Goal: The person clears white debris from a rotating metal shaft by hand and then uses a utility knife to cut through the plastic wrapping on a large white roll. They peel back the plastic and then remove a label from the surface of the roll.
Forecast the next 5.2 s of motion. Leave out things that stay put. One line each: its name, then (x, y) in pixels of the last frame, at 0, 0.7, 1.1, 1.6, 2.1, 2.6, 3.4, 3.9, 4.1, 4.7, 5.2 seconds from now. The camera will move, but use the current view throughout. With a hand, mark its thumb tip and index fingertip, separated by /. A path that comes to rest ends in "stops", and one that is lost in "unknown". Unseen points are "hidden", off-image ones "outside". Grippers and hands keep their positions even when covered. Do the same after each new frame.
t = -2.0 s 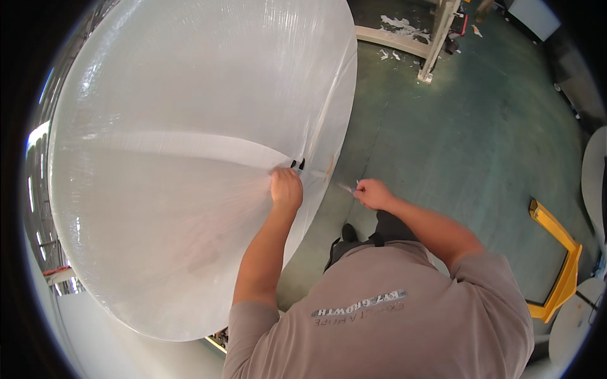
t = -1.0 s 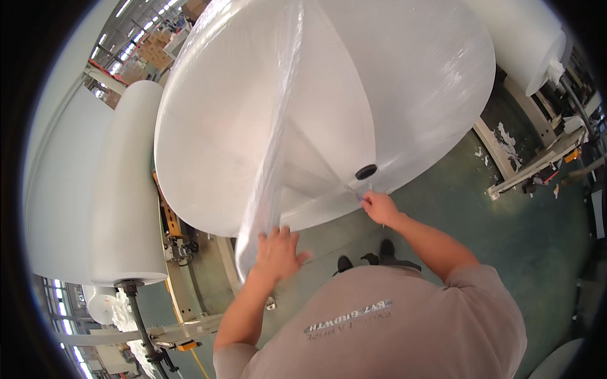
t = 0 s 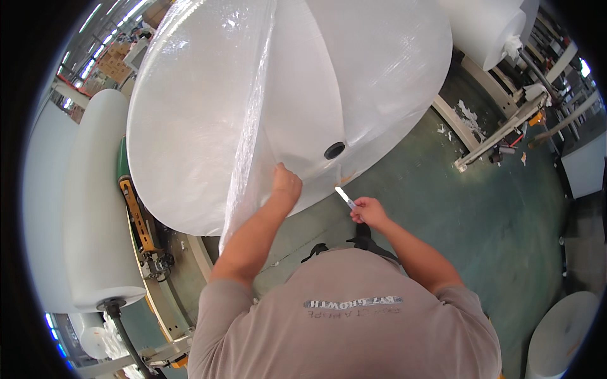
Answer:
blue utility knife: (349, 202) (374, 208) (386, 211) (400, 209) (399, 216) (406, 222) (374, 189) (324, 229) (334, 235) (297, 306) outside
clear plastic roll wrapping: (261, 123) (249, 142) (199, 127) (228, 62) (210, 53) (169, 176) (196, 205) stops
left hand: (292, 184)/(289, 187) (285, 204)/(284, 208) (194, 254)/(191, 252) (230, 78)/(203, 41) (255, 62)/(233, 70) (156, 209)/(157, 213) (339, 328)/(339, 332) (366, 337)/(370, 336) (389, 349)/(393, 348) (361, 378)/(365, 375) outside
right hand: (354, 207)/(353, 207) (289, 228)/(288, 228) (385, 223)/(391, 219) (396, 225)/(398, 222) (396, 227)/(399, 225) (406, 232)/(408, 231) (380, 194)/(382, 192) (334, 230)/(334, 226) (337, 240)/(332, 233) (304, 308)/(301, 302) outside

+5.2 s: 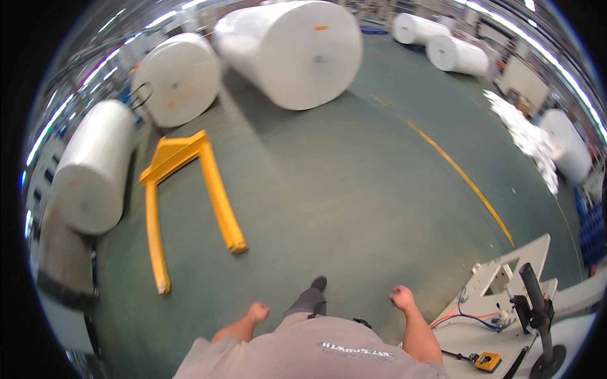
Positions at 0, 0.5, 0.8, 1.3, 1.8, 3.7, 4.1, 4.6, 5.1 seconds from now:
blue utility knife: (393, 299) (435, 265) (455, 246) (479, 220) (518, 203) hidden (552, 334) (555, 355) hidden
left hand: (270, 308)/(269, 313) (296, 219)/(295, 222) (358, 161)/(357, 163) (419, 173)/(417, 174) (477, 172)/(475, 171) (561, 264)/(559, 264) (565, 280)/(563, 279) (571, 319)/(571, 319) (568, 326)/(567, 325)
right hand: (391, 298)/(395, 292) (408, 304)/(407, 306) (406, 298)/(406, 297) (479, 217)/(479, 219) (518, 201)/(519, 203) (544, 321)/(542, 323) (553, 331)/(551, 331) (545, 341)/(544, 341) unknown

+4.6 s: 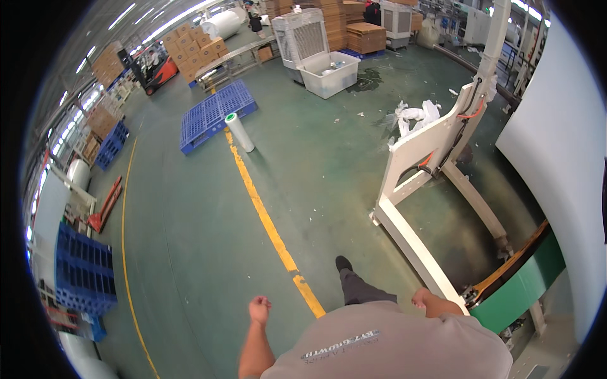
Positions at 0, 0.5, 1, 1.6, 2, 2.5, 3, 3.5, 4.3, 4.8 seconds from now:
blue utility knife: (380, 246) (341, 167) hidden hidden hidden hidden (438, 80) (459, 94) (493, 120) (499, 127)
left hand: (267, 300)/(269, 301) (262, 276)/(263, 278) (266, 151)/(266, 153) (300, 120)/(299, 122) (316, 95)/(315, 96) (365, 65)/(364, 66) (380, 68)/(378, 70) (406, 63)/(404, 63) (447, 70)/(446, 70) (456, 69)/(455, 69)
right hand: (412, 305)/(413, 307) (342, 174)/(341, 174) (373, 181)/(375, 185) (382, 122)/(384, 127) (398, 106)/(399, 109) (397, 115)/(395, 115) (437, 79)/(440, 81) (441, 95)/(438, 96) (492, 120)/(492, 119) (500, 128)/(500, 127)

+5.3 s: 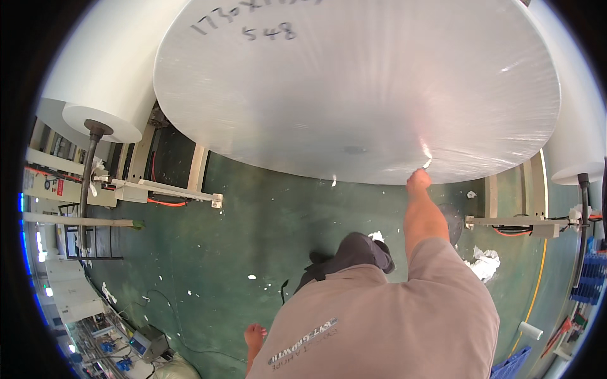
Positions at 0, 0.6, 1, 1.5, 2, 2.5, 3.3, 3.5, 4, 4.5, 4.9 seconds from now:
blue utility knife: (424, 167) (365, 167) (320, 161) (219, 158) (307, 208) (363, 198) (449, 1) (396, 67) (351, 178) (332, 196) (337, 184)
left hand: (257, 325)/(260, 326) (226, 294)/(229, 295) (196, 261)/(198, 263) (166, 260)/(168, 261) (185, 208)/(188, 207) (227, 162)/(229, 159) (246, 60)/(253, 39) (254, 51)/(254, 25) (256, 41)/(255, 10) (275, 52)/(278, 11) (296, 57)/(310, 19)
right hand: (417, 170)/(413, 170) (359, 170)/(359, 170) (312, 166)/(313, 167) (214, 159)/(214, 160) (300, 217)/(298, 221) (359, 203)/(354, 206) (437, 11)/(441, 26) (389, 78)/(393, 86) (351, 182)/(351, 184) (333, 199)/(331, 198) (338, 185)/(339, 184)

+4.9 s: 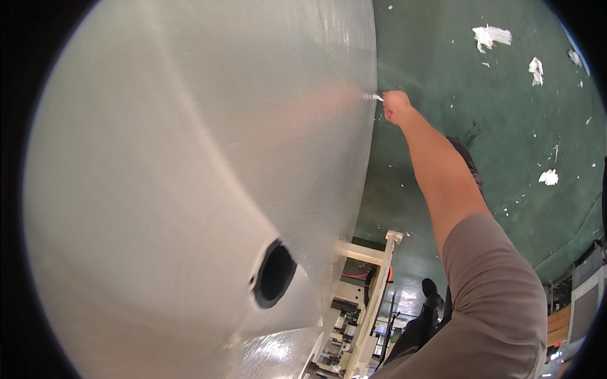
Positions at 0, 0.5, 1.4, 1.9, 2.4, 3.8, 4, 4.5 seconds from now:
blue utility knife: (381, 99) (355, 132) (516, 235) (474, 334) hidden outside stops
right hand: (382, 95)/(380, 94) (360, 133)/(367, 135) (515, 227)/(509, 236) (473, 335)/(472, 333) unknown

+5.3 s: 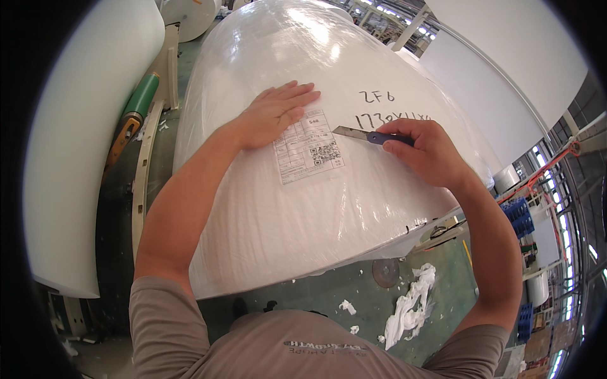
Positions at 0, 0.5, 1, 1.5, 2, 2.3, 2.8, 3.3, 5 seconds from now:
blue utility knife: (373, 137) (381, 156) (419, 164) (418, 172) (384, 154) (373, 152) (374, 148) (377, 152) (356, 120)
left hand: (301, 108)/(315, 94) (301, 109)/(315, 94) (309, 132)/(334, 123) (317, 135)/(329, 134) (326, 132)/(327, 131) (325, 131)/(328, 130) (323, 128)/(327, 129) (323, 128)/(329, 124) (340, 188)/(345, 185)
right hand: (391, 147)/(383, 137) (400, 164)/(392, 152) (436, 174)/(429, 162) (433, 185)/(428, 174) (404, 167)/(397, 155) (394, 163)/(387, 154) (390, 159)/(386, 151) (395, 161)/(388, 154) (374, 113)/(369, 110)

